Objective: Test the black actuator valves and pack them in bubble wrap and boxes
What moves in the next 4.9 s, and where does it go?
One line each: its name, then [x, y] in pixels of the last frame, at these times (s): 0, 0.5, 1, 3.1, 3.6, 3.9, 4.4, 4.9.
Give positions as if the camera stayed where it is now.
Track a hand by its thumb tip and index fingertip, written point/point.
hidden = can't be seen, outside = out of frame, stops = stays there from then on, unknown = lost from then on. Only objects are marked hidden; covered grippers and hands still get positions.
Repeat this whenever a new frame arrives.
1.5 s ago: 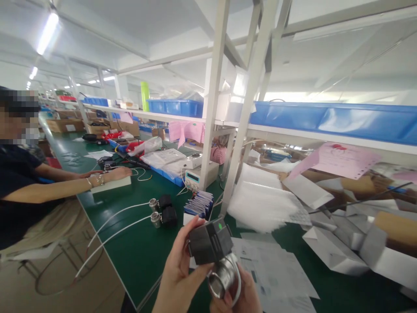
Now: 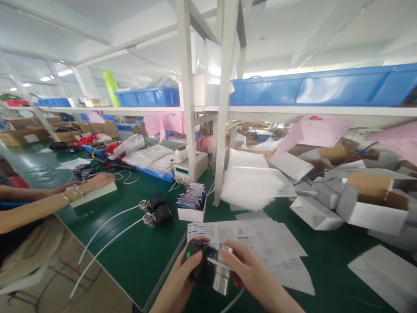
black actuator valve with metal fitting and white cable: [205, 264] [195, 263] [194, 259] [225, 266] [232, 260] [236, 257] [242, 253] [247, 251]
clear bubble wrap bag: hidden hidden hidden hidden [257, 180] [246, 182] [192, 258] [182, 249]
left hand: [199, 249]/[204, 239] [198, 251]/[192, 239] [196, 246]/[189, 237] [223, 236]/[218, 241] [251, 186]/[255, 186] [233, 188]/[225, 203] [169, 234]/[159, 235] [204, 277]/[212, 285]
right hand: [218, 250]/[220, 261] [217, 278]/[220, 295] unknown

